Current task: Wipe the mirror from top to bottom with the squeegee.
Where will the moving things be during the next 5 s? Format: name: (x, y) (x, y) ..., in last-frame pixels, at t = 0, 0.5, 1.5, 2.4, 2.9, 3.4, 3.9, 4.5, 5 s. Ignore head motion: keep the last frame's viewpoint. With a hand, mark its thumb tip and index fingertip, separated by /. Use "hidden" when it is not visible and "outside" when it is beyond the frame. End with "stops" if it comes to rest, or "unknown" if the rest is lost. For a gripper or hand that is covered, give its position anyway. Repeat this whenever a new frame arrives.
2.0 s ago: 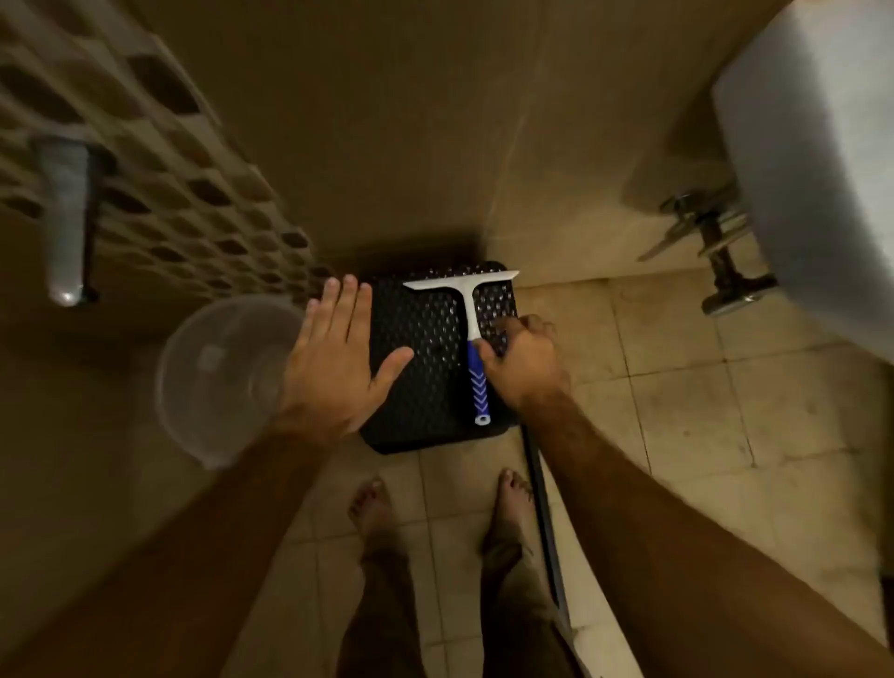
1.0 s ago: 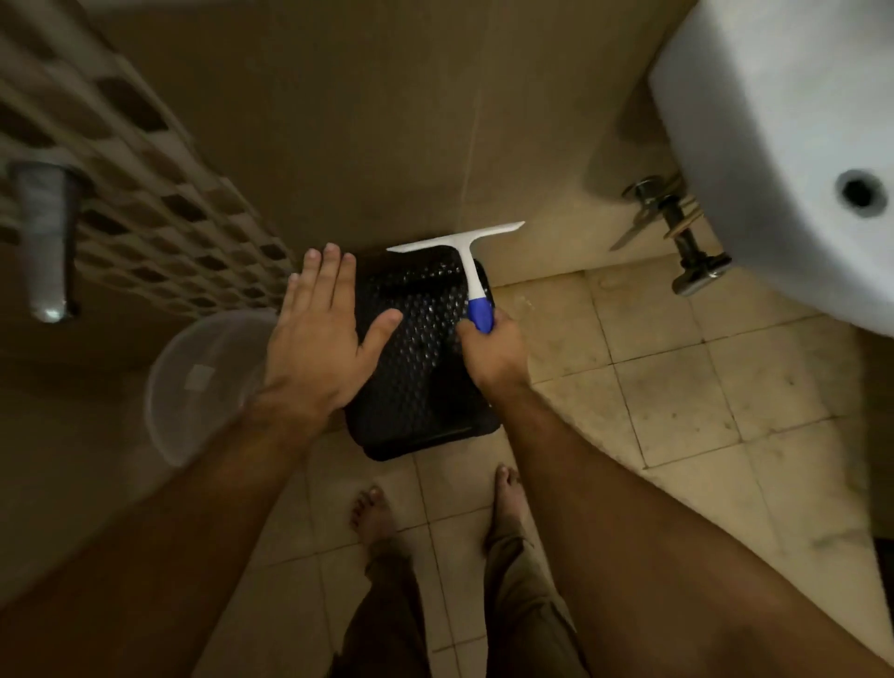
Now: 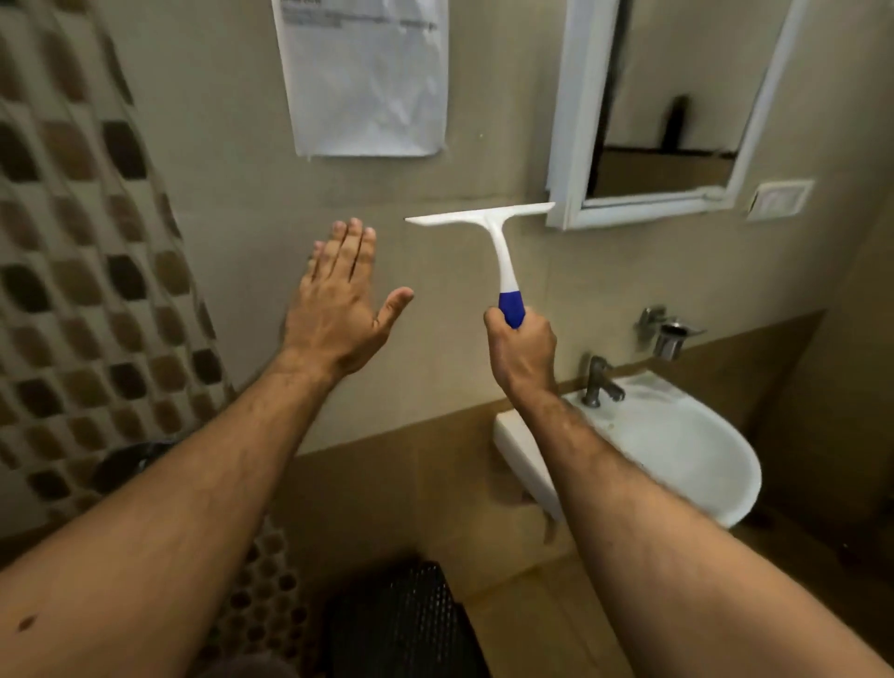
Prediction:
white squeegee with blue handle: (506, 268) (666, 113) outside outside outside outside outside outside (721, 9)
left hand: (404, 287)/(362, 230) (551, 141)/(512, 70) outside outside outside outside (609, 5)/outside (601, 5)/outside (600, 5)/outside
right hand: (492, 312)/(496, 331) (638, 170)/(634, 197) outside outside outside/(694, 7) outside/(694, 10) outside/(700, 21) (732, 6)/(696, 43) (727, 19)/(692, 55)

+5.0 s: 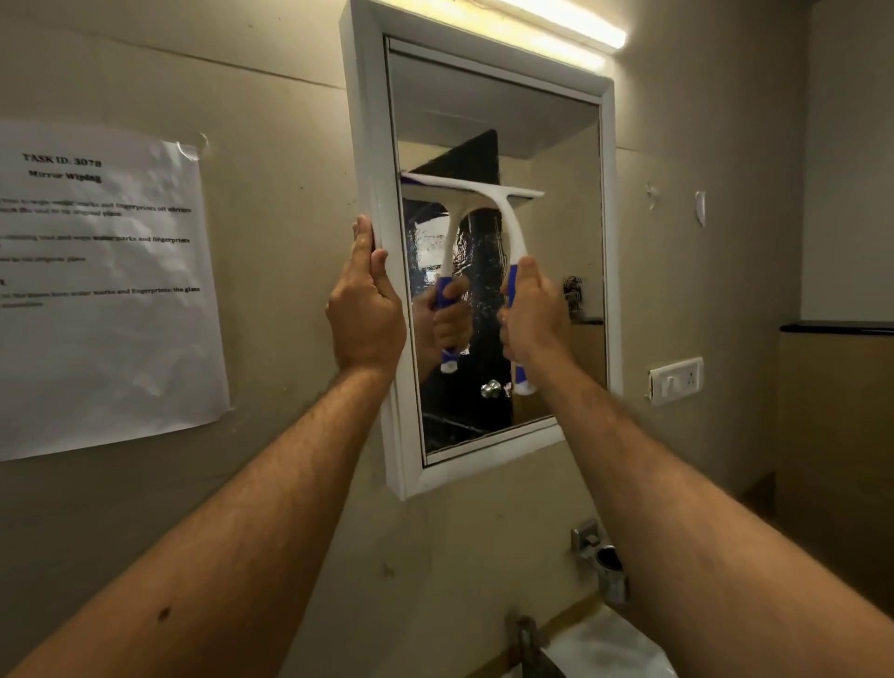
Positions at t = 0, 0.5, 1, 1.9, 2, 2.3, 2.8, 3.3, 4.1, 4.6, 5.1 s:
white squeegee with blue handle: (517, 245) (524, 270) (529, 287) (530, 377) (534, 369) (526, 324) (533, 341) (537, 381) (521, 367) (525, 378) (544, 413)
left hand: (380, 248)/(357, 215) (382, 254)/(358, 222) (379, 259)/(358, 227) (383, 268)/(360, 237) (383, 267)/(362, 237) (381, 270)/(360, 240) (381, 280)/(363, 256) (380, 283)/(362, 257) (380, 294)/(361, 265) (378, 306)/(360, 277) (392, 311)/(362, 282)
right hand: (526, 253)/(502, 287) (532, 279)/(508, 312) (537, 301)/(515, 332) (537, 395)/(518, 418) (543, 386)/(521, 411) (533, 340)/(512, 369) (541, 358)/(519, 387) (546, 400)/(523, 426) (528, 385)/(507, 410) (532, 396)/(511, 418) (557, 436)/(530, 459)

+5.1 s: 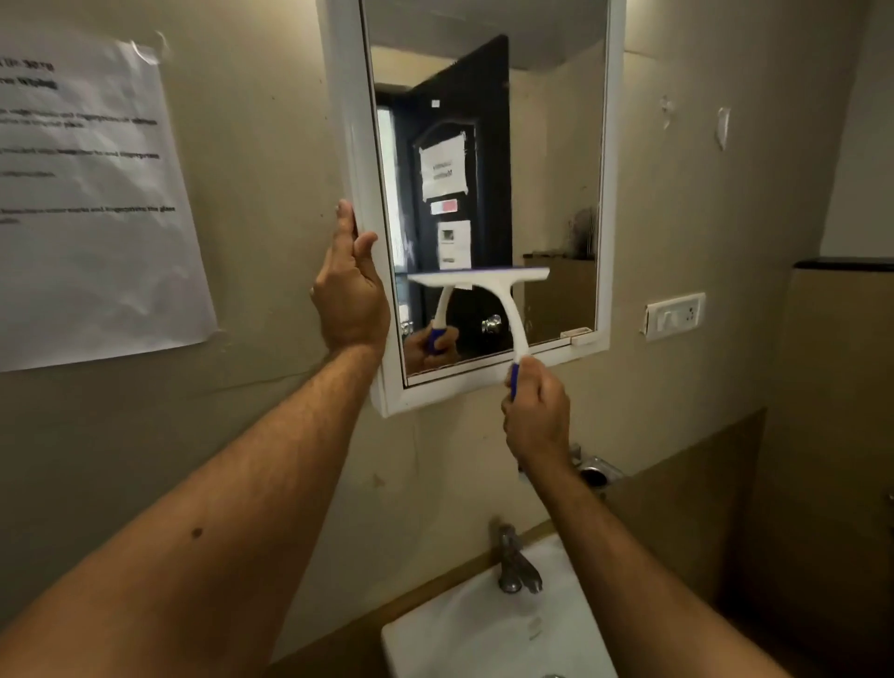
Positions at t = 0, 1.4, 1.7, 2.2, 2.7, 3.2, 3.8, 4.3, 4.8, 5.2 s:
white squeegee with blue handle: (518, 337) (502, 354) (510, 398) (513, 411) (509, 413) (488, 216) (501, 153) (496, 153) (485, 100) (495, 137)
left hand: (367, 231)/(338, 201) (369, 243)/(341, 211) (373, 243)/(341, 212) (372, 245)/(342, 215) (369, 249)/(343, 219) (359, 242)/(339, 211) (351, 185)/(333, 152) (349, 115)/(326, 75) (347, 122)/(324, 78) (345, 124)/(326, 82)
right hand: (528, 358)/(504, 381) (509, 373)/(489, 398) (515, 419)/(501, 444) (521, 433)/(509, 461) (517, 435)/(502, 463) (498, 232)/(473, 263) (511, 172)/(481, 209) (508, 166)/(484, 203) (494, 113)/(467, 159) (506, 153)/(478, 190)

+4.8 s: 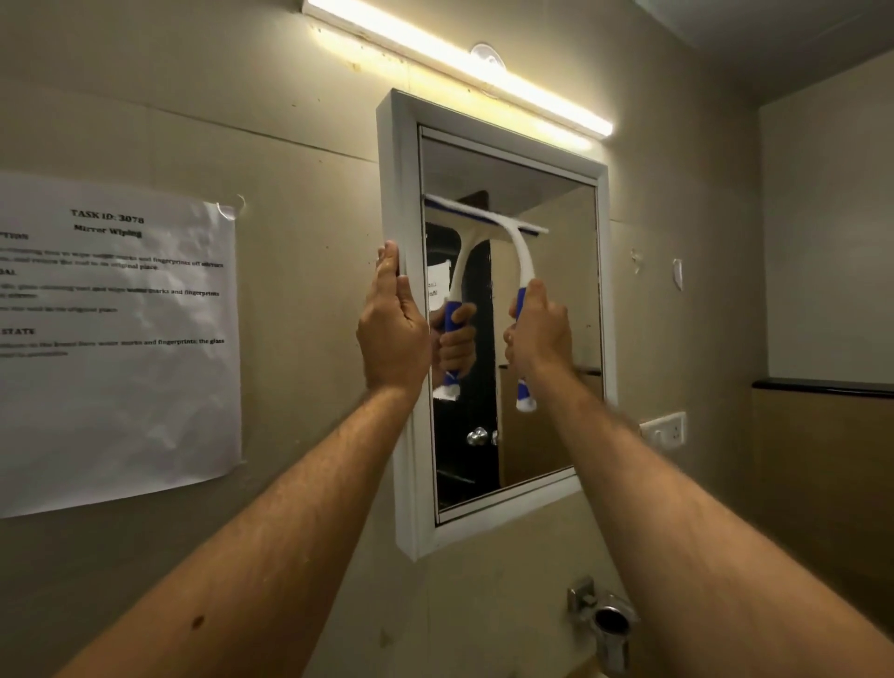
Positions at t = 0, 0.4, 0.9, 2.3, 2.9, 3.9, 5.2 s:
white squeegee with blue handle: (525, 267) (534, 295) (528, 365) (541, 409) (548, 448) (542, 426) (540, 497)
left hand: (405, 276)/(387, 241) (403, 278)/(387, 244) (404, 280)/(388, 245) (402, 296)/(385, 264) (400, 309)/(382, 280) (400, 331)/(383, 303) (402, 335)/(383, 301)
right hand: (533, 277)/(508, 310) (543, 308)/(518, 336) (537, 381)/(514, 409) (550, 427)/(531, 452) (556, 470)/(536, 492) (549, 446)/(530, 470) (550, 523)/(530, 548)

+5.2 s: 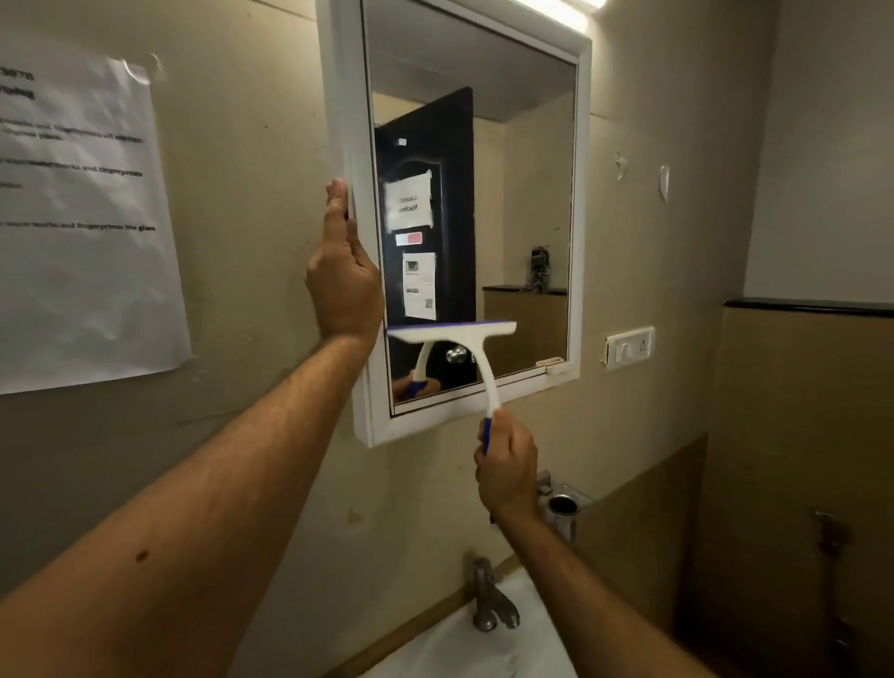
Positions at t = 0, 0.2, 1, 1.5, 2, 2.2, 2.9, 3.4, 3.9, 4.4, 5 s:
white squeegee with blue handle: (490, 389) (498, 357) (520, 259) (512, 285) (510, 350) (512, 293) (513, 316) (497, 356) (494, 341) (488, 304) (489, 352)
left hand: (349, 223)/(327, 185) (349, 220)/(328, 182) (347, 201)/(326, 161) (346, 205)/(325, 165) (350, 206)/(331, 168) (350, 208)/(331, 170) (348, 209)/(329, 173) (340, 216)/(328, 180) (336, 224)/(330, 184) (340, 219)/(331, 178) (346, 224)/(333, 182)
right hand: (497, 410)/(479, 434) (505, 375)/(483, 401) (528, 272)/(508, 299) (520, 301)/(499, 329) (520, 370)/(501, 389) (519, 310)/(499, 335) (519, 335)/(499, 358) (504, 378)/(484, 400) (502, 361)/(481, 384) (496, 323)/(471, 348) (499, 374)/(476, 397)

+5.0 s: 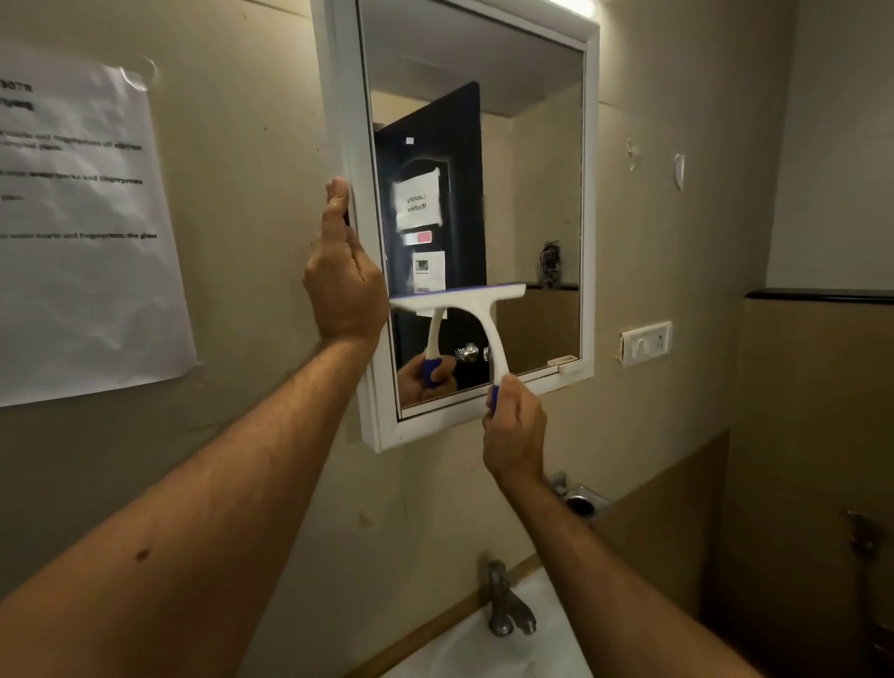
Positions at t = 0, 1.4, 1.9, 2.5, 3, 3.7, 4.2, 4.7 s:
white squeegee with blue handle: (497, 354) (535, 345) (533, 372) (531, 411) (504, 424) (502, 432) (500, 438) (504, 439)
left hand: (347, 226)/(332, 183) (349, 241)/(337, 200) (350, 241)/(336, 201) (349, 242)/(336, 204) (346, 251)/(335, 210) (346, 255)/(333, 216) (345, 262)/(331, 224) (343, 262)/(329, 224)
right hand: (507, 376)/(484, 400) (542, 359)/(521, 383) (542, 393)/(524, 417) (540, 429)/(523, 457) (513, 445)/(497, 472) (513, 456)/(496, 481) stops

